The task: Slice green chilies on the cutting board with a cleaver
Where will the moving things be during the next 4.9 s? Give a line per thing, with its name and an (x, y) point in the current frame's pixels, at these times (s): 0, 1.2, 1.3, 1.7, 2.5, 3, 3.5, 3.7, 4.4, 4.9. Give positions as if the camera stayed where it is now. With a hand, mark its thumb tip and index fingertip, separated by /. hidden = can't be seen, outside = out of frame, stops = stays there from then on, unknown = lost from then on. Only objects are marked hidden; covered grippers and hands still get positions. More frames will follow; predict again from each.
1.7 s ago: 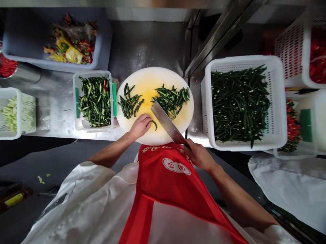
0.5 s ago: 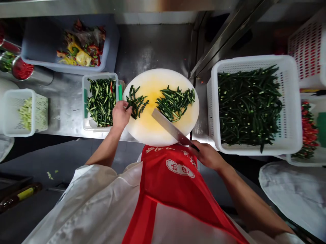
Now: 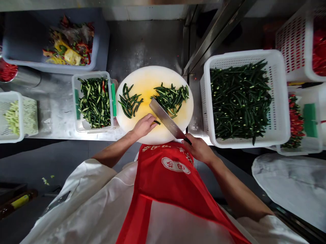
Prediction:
steel cleaver with black handle: (168, 122) (164, 123) (163, 130) (168, 124) (169, 128) (162, 124) (162, 135) (168, 125) (169, 129) (171, 130)
green chili: hidden hidden (130, 110) (145, 114) (157, 126) (156, 127) (150, 122) hidden hidden hidden
green chili: hidden hidden hidden hidden hidden hidden (127, 105) (132, 107) (159, 127) (159, 127)
left hand: (157, 124)/(157, 121) (141, 116)/(141, 116) (135, 111)/(132, 111) (147, 119)/(144, 122) (157, 128)/(157, 128) (156, 126)/(156, 127) (128, 107)/(127, 105) (133, 109)/(132, 106) (159, 131)/(160, 130) (159, 130)/(159, 130)
right hand: (183, 141)/(183, 140) (181, 143)/(181, 144) (183, 148)/(184, 150) (185, 143)/(185, 144) (187, 148)/(188, 149) (179, 141)/(180, 141) (185, 150)/(186, 151) (186, 144)/(186, 146) (189, 149)/(191, 151) (189, 148)/(190, 151)

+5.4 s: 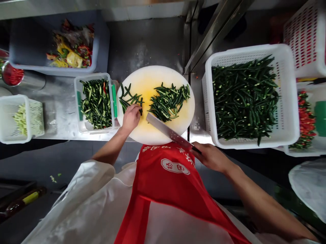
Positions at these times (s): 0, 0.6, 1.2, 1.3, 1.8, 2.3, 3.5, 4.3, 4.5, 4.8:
steel cleaver with black handle: (169, 132) (169, 128) (162, 126) (163, 124) (168, 132) (164, 130) (168, 127) (158, 121) (160, 125) (165, 129)
green chili: (140, 110) (155, 128) (154, 127) (155, 127) hidden hidden hidden hidden hidden hidden
green chili: hidden hidden hidden hidden (140, 103) (152, 127) (155, 127) (154, 126) hidden hidden
left hand: (140, 113)/(144, 111) (153, 129)/(155, 129) (155, 131)/(157, 130) (153, 128)/(154, 128) (140, 107)/(140, 106) (150, 128)/(152, 127) (149, 126)/(151, 127) (150, 127)/(152, 127) (132, 113)/(135, 110) (128, 106)/(132, 104)
right hand: (191, 150)/(192, 152) (187, 148)/(189, 151) (179, 143)/(181, 143) (180, 142)/(182, 143) (188, 149)/(189, 151) (184, 148)/(186, 150) (186, 147)/(188, 150) (175, 140)/(177, 141) (180, 144)/(182, 146) (184, 145)/(186, 147)

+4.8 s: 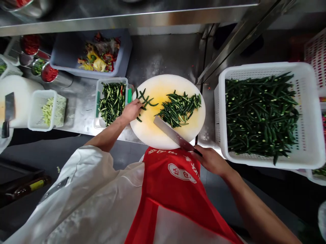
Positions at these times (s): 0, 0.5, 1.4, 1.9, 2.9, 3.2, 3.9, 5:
steel cleaver with black handle: (173, 134) (175, 132) (171, 141) (175, 131) (167, 130) (169, 135) (168, 140) (162, 124)
green chili: (142, 108) (163, 130) hidden hidden hidden hidden hidden hidden
green chili: hidden (136, 115) (138, 118) (155, 129) (161, 131) (158, 130) hidden hidden
green chili: hidden hidden hidden (136, 111) (136, 111) (136, 111) (139, 113) (158, 129)
left hand: (140, 109)/(144, 107) (162, 133)/(163, 131) (138, 120)/(141, 118) (156, 136)/(159, 134) (156, 132)/(159, 130) (157, 131)/(158, 131) (138, 114)/(142, 114) (156, 130)/(157, 130)
right hand: (192, 152)/(193, 155) (192, 152)/(192, 153) (193, 156)/(194, 159) (191, 151)/(191, 152) (183, 149)/(184, 149) (188, 156)/(189, 156) (188, 155)/(189, 157) (177, 141)/(180, 142)

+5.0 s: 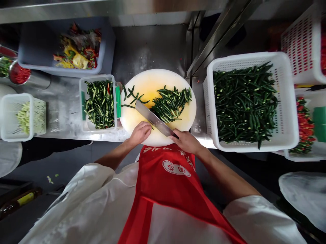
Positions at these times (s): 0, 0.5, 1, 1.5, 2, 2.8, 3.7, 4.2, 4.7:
steel cleaver with black handle: (155, 121) (165, 128) (166, 130) (164, 126) (167, 123) (170, 133) (165, 137) (164, 132) (163, 124)
green chili: (128, 106) (133, 111) (151, 126) hidden hidden hidden hidden hidden hidden
green chili: hidden hidden hidden (137, 99) (139, 115) (157, 129) (155, 126) hidden hidden
green chili: hidden hidden hidden hidden (133, 112) (140, 123) (140, 122) (151, 128) (149, 124)
left hand: (150, 127)/(150, 128) (131, 113)/(134, 113) (151, 127)/(152, 127) (137, 104)/(138, 104) (132, 118)/(133, 118) (155, 130)/(156, 130) (139, 123)/(141, 121) (151, 129)/(152, 129) (142, 116)/(143, 117)
right hand: (172, 137)/(174, 137) (183, 146)/(185, 148) (184, 148)/(185, 149) (181, 145)/(183, 147) (182, 141)/(183, 142) (192, 152)/(194, 156) (187, 153)/(187, 154) (184, 151)/(187, 153) (178, 142)/(180, 144)

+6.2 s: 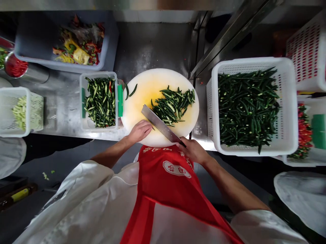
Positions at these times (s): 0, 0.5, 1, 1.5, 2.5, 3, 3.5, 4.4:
steel cleaver with black handle: (162, 125) (169, 132) (165, 130) (165, 127) (166, 124) (166, 127) (163, 125) (161, 129)
curved green chili: (145, 110) (142, 111) (150, 125) (148, 123) hidden hidden hidden hidden
green chili: (133, 90) (133, 90) (133, 90) (135, 88) (150, 118) (155, 125) (152, 122) hidden
green chili: (127, 91) (127, 91) (127, 91) (127, 91) (127, 91) (127, 91) (127, 91) (150, 126)
left hand: (151, 128)/(152, 128) (140, 111)/(143, 111) (147, 123)/(148, 126) (135, 98)/(137, 98) (146, 119)/(148, 117) (151, 123)/(152, 124) (133, 101)/(134, 101) (149, 126)/(150, 126)
right hand: (178, 144)/(180, 146) (186, 151)/(186, 153) (180, 148)/(181, 149) (182, 147)/(183, 149) (180, 144)/(181, 146) (181, 147)/(183, 148) (178, 146)/(179, 147) (178, 147)/(179, 148)

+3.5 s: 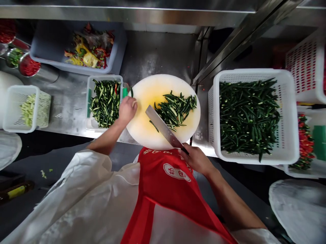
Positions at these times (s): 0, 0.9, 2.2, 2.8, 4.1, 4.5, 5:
steel cleaver with black handle: (165, 129) (163, 132) (186, 114) (186, 132) (126, 129) (108, 118) (123, 125)
pile of sliced green chilies: (176, 110) (176, 110) (169, 113) (167, 113) (107, 103) (105, 101) (107, 102)
green chili: (131, 92) (153, 129) hidden hidden hidden hidden hidden
left hand: (137, 104)/(138, 104) (150, 129)/(152, 129) (156, 118)/(152, 113) (172, 120)/(160, 110) (115, 104)/(106, 95) (113, 105)/(107, 94) (107, 111)/(107, 103)
right hand: (179, 150)/(180, 152) (179, 151)/(179, 152) (191, 141)/(191, 129) (188, 152)/(190, 150) (123, 140)/(129, 140) (103, 131)/(108, 131) (121, 149)/(124, 147)

